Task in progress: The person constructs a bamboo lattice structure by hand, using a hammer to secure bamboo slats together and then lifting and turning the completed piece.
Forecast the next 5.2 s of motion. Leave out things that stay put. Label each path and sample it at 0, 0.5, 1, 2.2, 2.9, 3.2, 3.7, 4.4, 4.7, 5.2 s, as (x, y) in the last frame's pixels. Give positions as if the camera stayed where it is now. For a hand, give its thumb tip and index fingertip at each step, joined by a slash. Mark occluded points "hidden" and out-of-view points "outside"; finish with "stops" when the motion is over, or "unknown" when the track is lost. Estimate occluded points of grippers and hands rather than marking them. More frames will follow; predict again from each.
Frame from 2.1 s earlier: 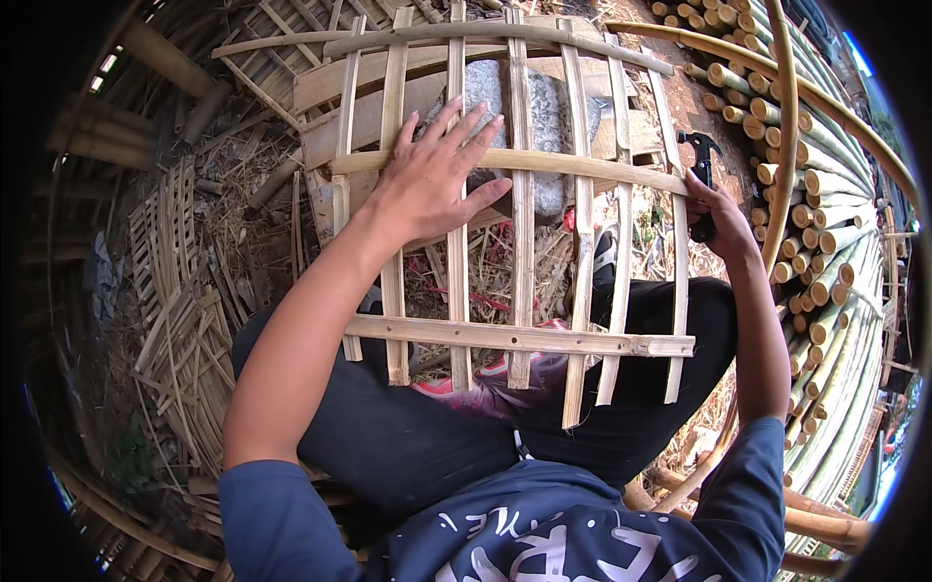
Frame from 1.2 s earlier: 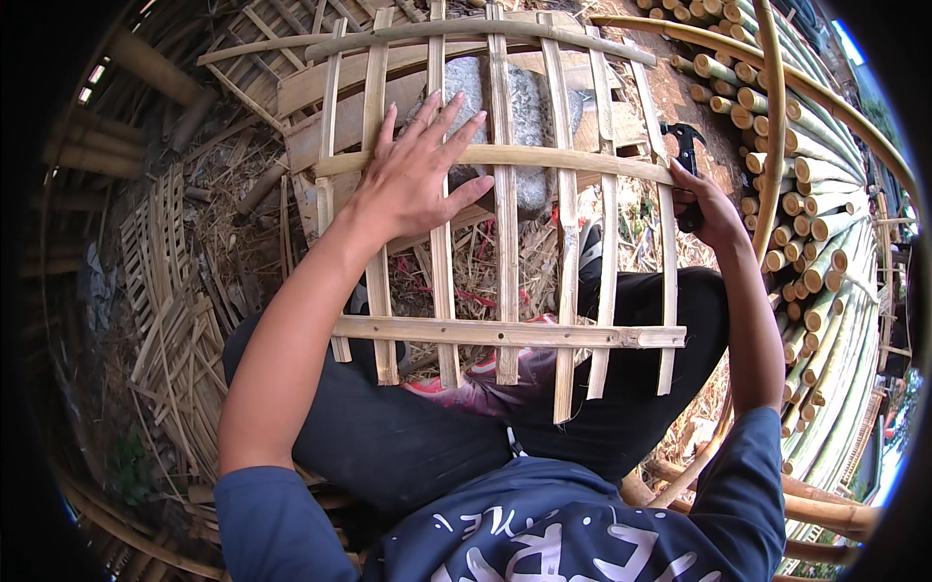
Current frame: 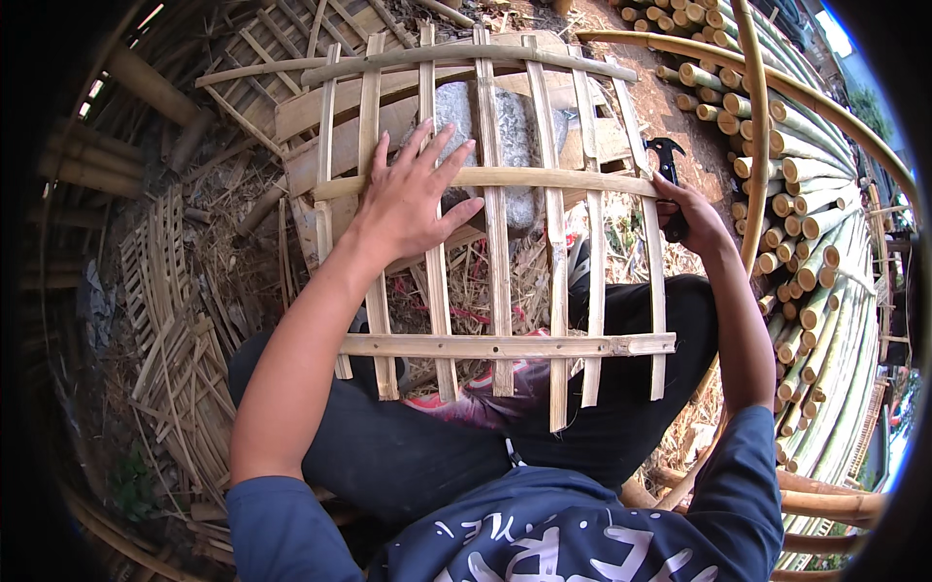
black claw hammer: (668, 179) (666, 178) (669, 177) (667, 173) (668, 177) (666, 171) (630, 151) (626, 138) (642, 177) (642, 177)
right hand: (657, 174)/(653, 189) (655, 175)/(654, 188) (654, 174)/(660, 189) (645, 172)/(643, 182) (660, 153)/(649, 172) (650, 168)/(651, 179) (626, 170)/(638, 161) (621, 159)/(630, 153) (620, 156)/(623, 151) (613, 126)/(619, 102)

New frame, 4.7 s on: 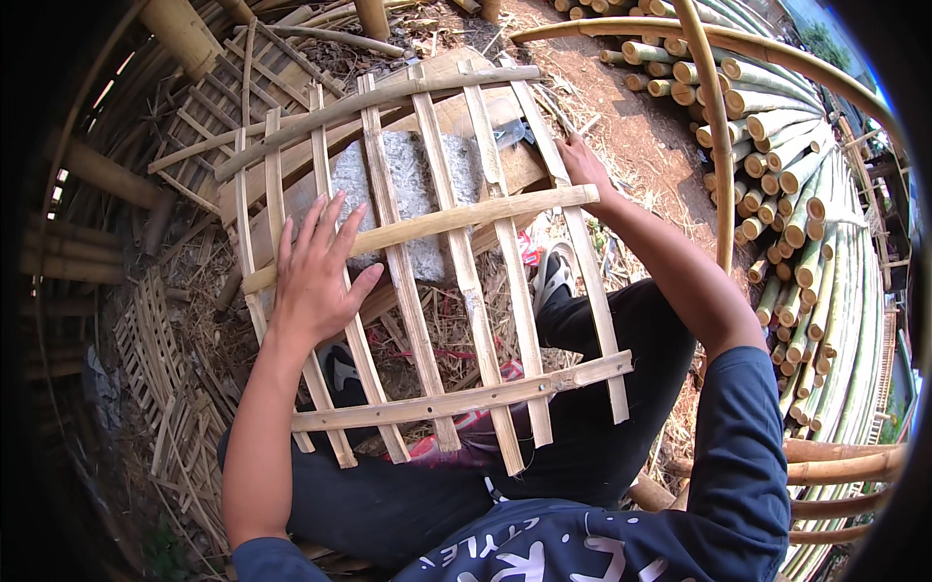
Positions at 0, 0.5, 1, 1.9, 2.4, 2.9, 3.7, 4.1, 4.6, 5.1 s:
right hand: (557, 163)/(560, 157) (540, 134)/(543, 106) (515, 133)/(505, 121) (507, 140)/(500, 129) (504, 140)/(503, 131) (498, 140)/(503, 130) (497, 138)/(507, 124) (499, 139)/(507, 129) (494, 132)/(503, 122) (496, 129)/(506, 119)

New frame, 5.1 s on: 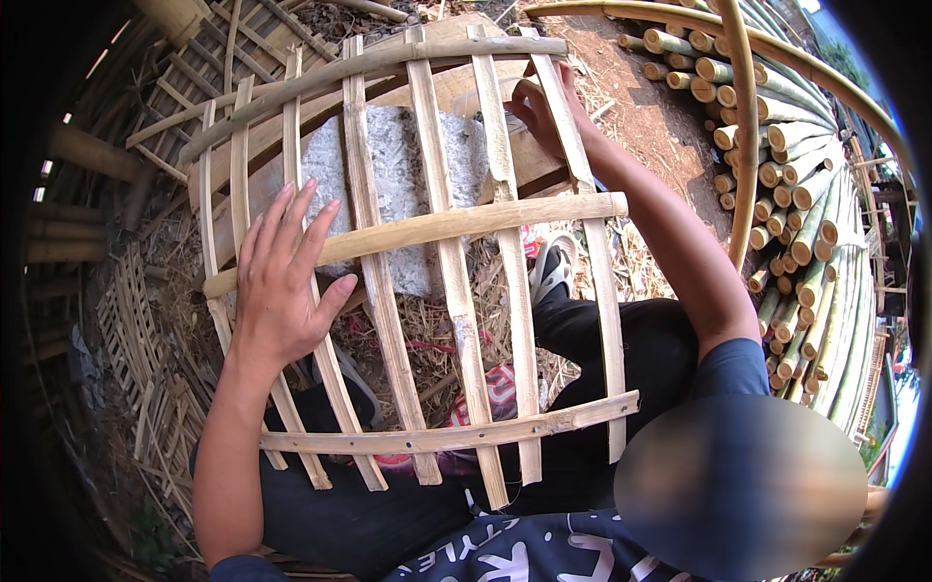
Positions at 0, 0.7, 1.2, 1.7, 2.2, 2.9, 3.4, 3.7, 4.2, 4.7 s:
bamboo lattice panel: hidden (417, 265) (389, 268) (385, 277) (389, 276) (405, 274) (414, 268) (412, 271) (410, 269) (411, 263)
loose bamboo cross slat: hidden (412, 231) (398, 234) (379, 234) (372, 226) (394, 220) (405, 218) (407, 219) (398, 222) (399, 214)
small metal nail: hidden hidden hidden hidden hidden (700, 133) (648, 132) (617, 148) (600, 167) (594, 176)
right hand: (505, 110)/(517, 99) (546, 108)/(550, 93) (575, 86)/(578, 97) (623, 75)/(626, 89) (661, 77)/(655, 84) (712, 128)/(706, 125) (664, 140)/(646, 128) (628, 153)/(614, 145) (604, 184)/(600, 172) (594, 185)/(598, 175)

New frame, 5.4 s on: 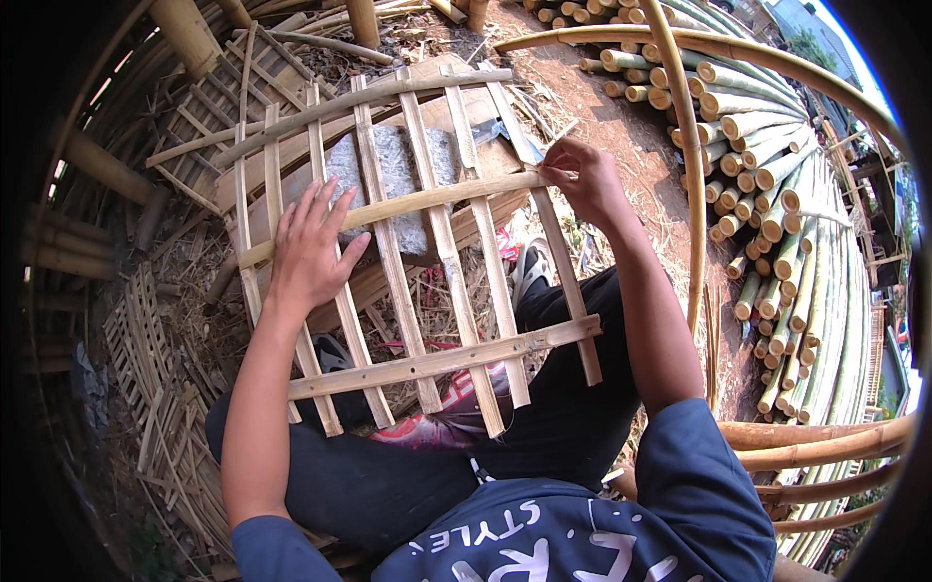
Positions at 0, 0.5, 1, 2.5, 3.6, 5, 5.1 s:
bamboo lattice panel: (411, 242) (408, 243) (408, 243) (390, 248) (388, 245) stops
loose bamboo cross slat: (398, 205) (395, 206) (394, 206) (380, 207) (379, 198) stops
right hand: (544, 171)/(547, 165) (541, 169)/(544, 164) (537, 168)/(544, 168) (536, 166)/(542, 167) (516, 156)/(526, 156) (508, 121)/(518, 127) (509, 121)/(520, 128)

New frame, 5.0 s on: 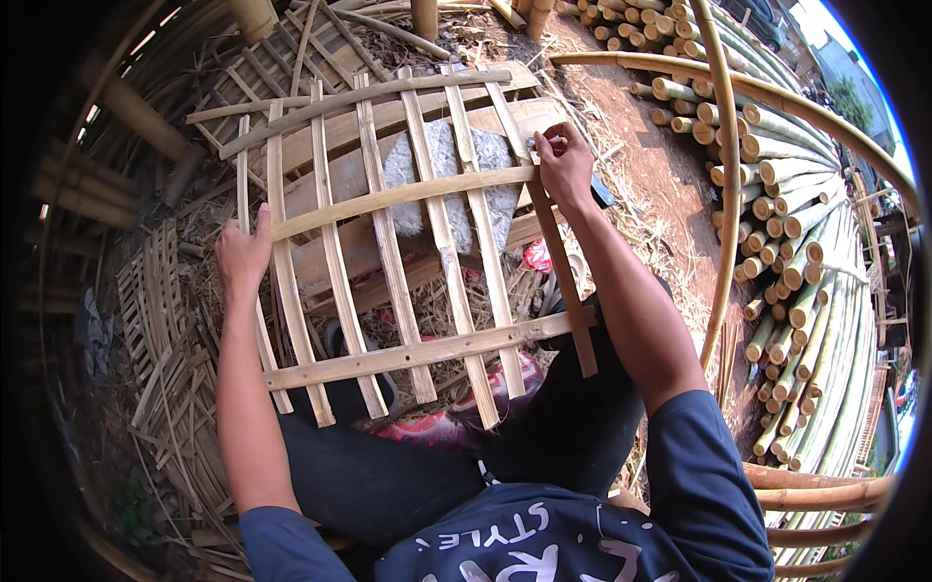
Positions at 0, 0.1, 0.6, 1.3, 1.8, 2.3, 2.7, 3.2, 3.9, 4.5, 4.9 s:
small metal nail: hidden hidden hidden hidden hidden (540, 137) (526, 161) (525, 163) (521, 164) (535, 161) (537, 163)
left hand: (266, 204)/(245, 229) (269, 204)/(246, 227) (267, 206)/(244, 225) (424, 172)/(425, 125) (532, 203)/(518, 156) (534, 208)/(521, 154) (513, 192)/(514, 147) (515, 185)/(508, 161) (505, 174)/(509, 157) (539, 209)/(535, 157) (539, 210)/(533, 160)
right hand: (537, 135)/(546, 143) (537, 136)/(547, 144) (533, 139)/(543, 147) (531, 141)/(539, 145) (532, 142)/(538, 145) (543, 139)/(546, 137) (531, 161)/(536, 156) (534, 165)/(532, 161) (530, 169)/(535, 155) (535, 169)/(545, 147) (542, 172)/(546, 147)

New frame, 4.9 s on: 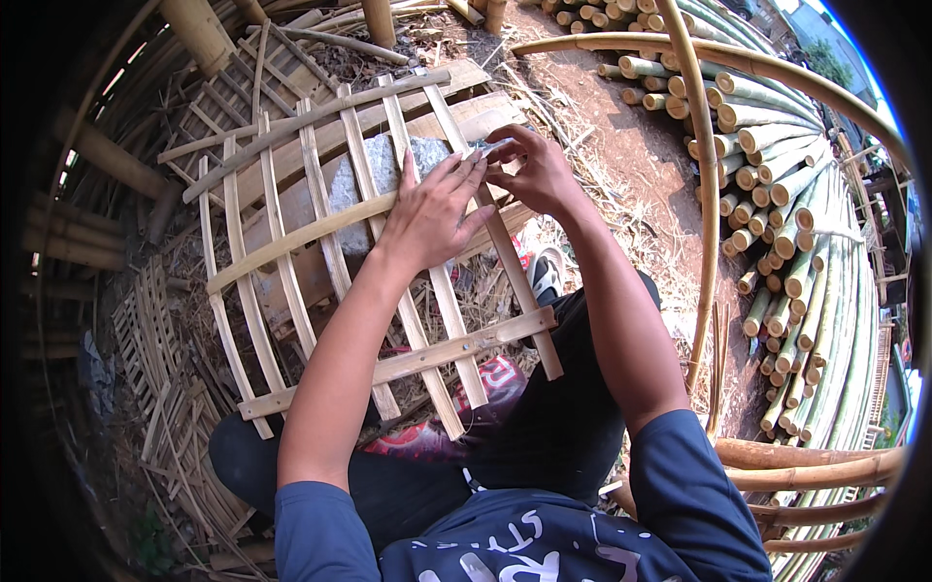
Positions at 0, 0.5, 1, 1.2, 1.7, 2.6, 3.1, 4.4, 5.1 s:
black claw hammer: hidden hidden hidden hidden hidden (535, 163) (536, 158) (511, 156) (498, 151)
right hand: (490, 169)/(491, 143) (504, 168)/(481, 154) (516, 178)/(476, 158) (519, 173)/(479, 158) (518, 171)/(477, 160) (547, 175)/(563, 148) (549, 178)/(550, 147) (548, 183)/(543, 134) (543, 180)/(552, 129)

